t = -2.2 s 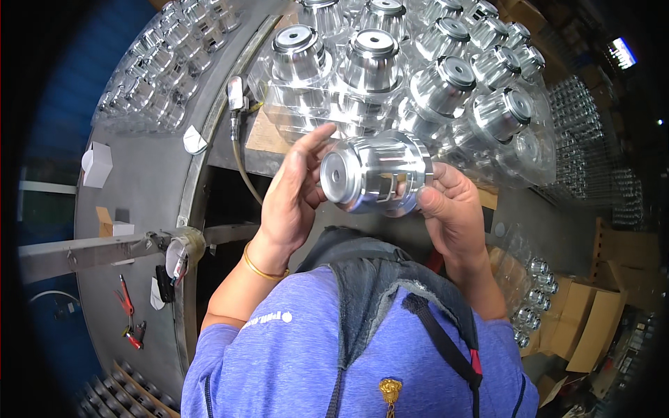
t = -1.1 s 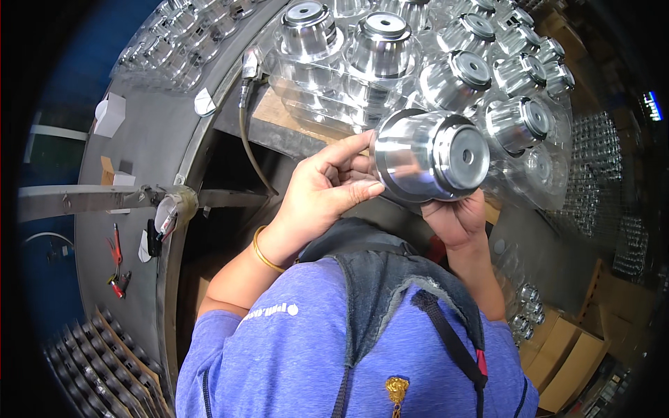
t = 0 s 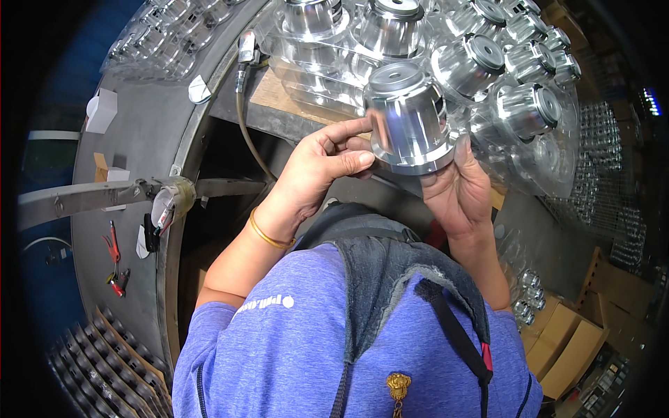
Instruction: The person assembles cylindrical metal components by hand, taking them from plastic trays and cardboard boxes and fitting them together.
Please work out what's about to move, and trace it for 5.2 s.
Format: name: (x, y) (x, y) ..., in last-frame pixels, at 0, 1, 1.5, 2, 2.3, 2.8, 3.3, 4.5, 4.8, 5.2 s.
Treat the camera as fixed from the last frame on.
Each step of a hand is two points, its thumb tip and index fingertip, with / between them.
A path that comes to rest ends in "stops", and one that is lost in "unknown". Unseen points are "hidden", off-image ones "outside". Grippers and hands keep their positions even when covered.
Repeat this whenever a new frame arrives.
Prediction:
shiny cylindrical metal housing: (409, 118) (382, 168) (394, 176) (409, 183) (419, 180) (396, 166) (318, 146) (348, 193) (357, 212) (350, 224)
left hand: (373, 154)/(373, 126) (398, 206)/(360, 124) (414, 219)/(359, 131) (425, 222)/(353, 144) (427, 211)/(366, 157) (224, 100)/(214, 94) (208, 83)/(192, 87) (318, 170)/(325, 148) (348, 186)/(363, 170) (334, 185)/(353, 170)
right hand: (467, 137)/(442, 117) (422, 175)/(406, 135) (436, 167)/(420, 143) (461, 185)/(437, 158) (462, 180)/(445, 166) (435, 140)/(423, 139) (347, 108)/(343, 115) (380, 148)/(359, 158) (382, 143)/(363, 167) (375, 143)/(362, 173)

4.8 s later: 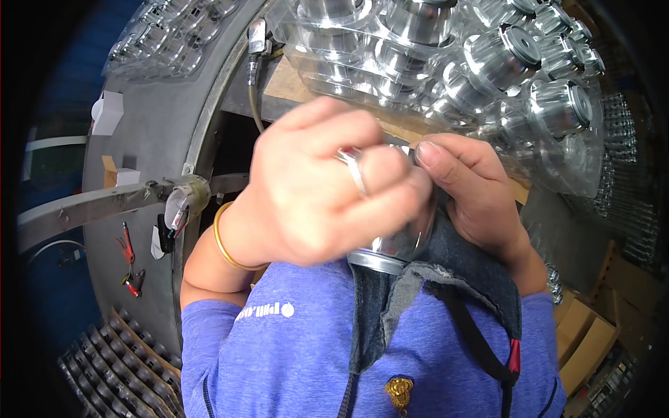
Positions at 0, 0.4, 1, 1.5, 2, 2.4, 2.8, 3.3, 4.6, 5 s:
shiny cylindrical metal housing: (397, 222) (390, 235) (358, 225) (346, 217) (336, 211) (350, 243) (358, 222) (363, 207) (363, 169) (370, 169)
folded white sandpaper disc: hidden hidden hidden hidden hidden (257, 125) hidden hidden (286, 98) (286, 105)
left hand: (387, 193)/(407, 176) (371, 191)/(395, 175) (355, 192)/(373, 168) (327, 186)/(338, 171) (312, 185)/(320, 166) (343, 193)/(366, 176) (350, 186)/(364, 173) (344, 184)/(362, 164) (295, 99)/(295, 85) (342, 143)/(347, 125)
right hand: (426, 144)/(403, 170) (418, 145)/(402, 177) (389, 139)/(376, 174) (381, 144)/(362, 172) (369, 136)/(349, 165) (380, 139)/(363, 170) (382, 143)/(371, 175) (386, 134)/(375, 165) (406, 109)/(377, 127) (414, 106)/(386, 116)

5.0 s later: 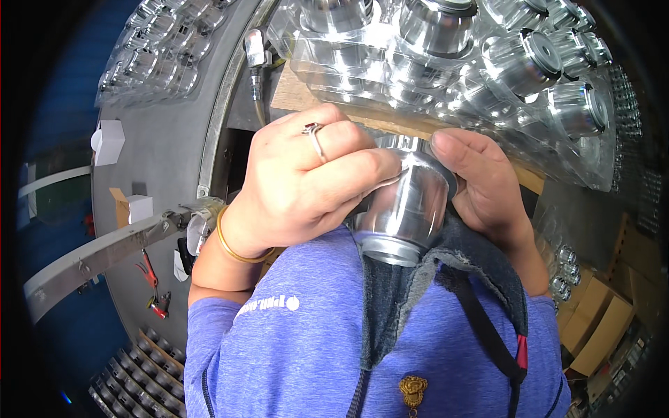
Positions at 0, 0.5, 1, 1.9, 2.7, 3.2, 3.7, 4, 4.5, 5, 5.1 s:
shiny cylindrical metal housing: (403, 202) (407, 216) (397, 276) (385, 281) (359, 263) (344, 213) (342, 205) (360, 201) (378, 230) (400, 253) (410, 241)
folded white sandpaper disc: (310, 147) (309, 155) (307, 162) hidden hidden hidden hidden hidden hidden hidden hidden
left hand: (374, 179)/(379, 164) (379, 189)/(392, 172) (413, 226)/(430, 215) (384, 255)/(397, 243) (363, 238)/(375, 225) (319, 182)/(322, 168) (342, 174)/(354, 160) (330, 174)/(340, 157) (363, 226)/(382, 213) (403, 220)/(424, 211) (392, 215)/(404, 204)
right hand: (443, 132)/(414, 143) (442, 153)/(416, 169) (429, 175)/(409, 197) (416, 209)/(398, 230) (393, 179)/(368, 195) (376, 148)/(350, 157) (379, 135)/(351, 146) (391, 143)/(368, 157) (406, 165)/(385, 184) (433, 175)/(413, 203) (440, 178)/(419, 201)

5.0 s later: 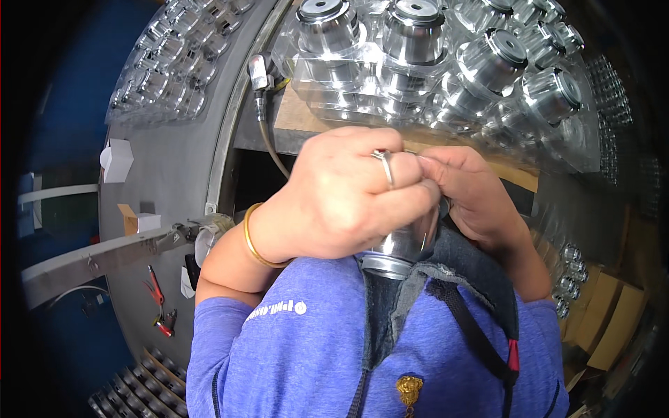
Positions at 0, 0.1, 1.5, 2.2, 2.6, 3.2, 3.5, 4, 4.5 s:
shiny cylindrical metal housing: (398, 232) (406, 222) (422, 166) (390, 208) (379, 250) (385, 253) (391, 249) (393, 289) (402, 250)
folded white sandpaper disc: hidden hidden (301, 170) (327, 187) (345, 198) (371, 213) (382, 220) hidden hidden
left hand: (398, 201)/(415, 188) (389, 198)/(397, 185) (307, 157)/(299, 149) (328, 191)/(322, 171) (368, 231)/(376, 213) (359, 240)/(371, 224) (361, 234)/(373, 221) (393, 231)/(410, 222) (382, 223)/(395, 212)
right hand: (420, 159)/(406, 186) (427, 162)/(411, 186) (477, 116)/(454, 124) (418, 174)/(404, 173) (404, 184)/(387, 207) (406, 193)/(396, 224) (414, 187)/(403, 221) (416, 187)/(410, 224) (429, 178)/(417, 219)

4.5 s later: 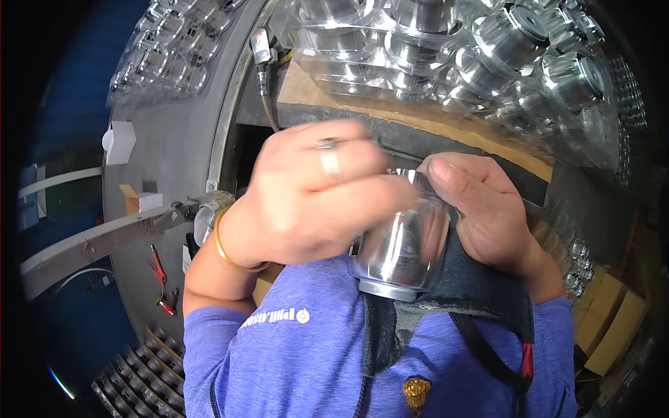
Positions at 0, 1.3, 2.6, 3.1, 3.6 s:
shiny cylindrical metal housing: (402, 238) (396, 227) (391, 238) (393, 219) (414, 180)
folded white sandpaper disc: hidden hidden hidden (382, 179) (279, 159)
left hand: (379, 206)/(394, 194) (384, 198)/(397, 183) (398, 201)/(409, 192) (352, 192)/(365, 180) (277, 152)/(273, 145)
right hand: (436, 155)/(421, 203) (493, 103)/(388, 192) (480, 135)/(390, 212) (504, 104)/(390, 191) (483, 84)/(425, 111)

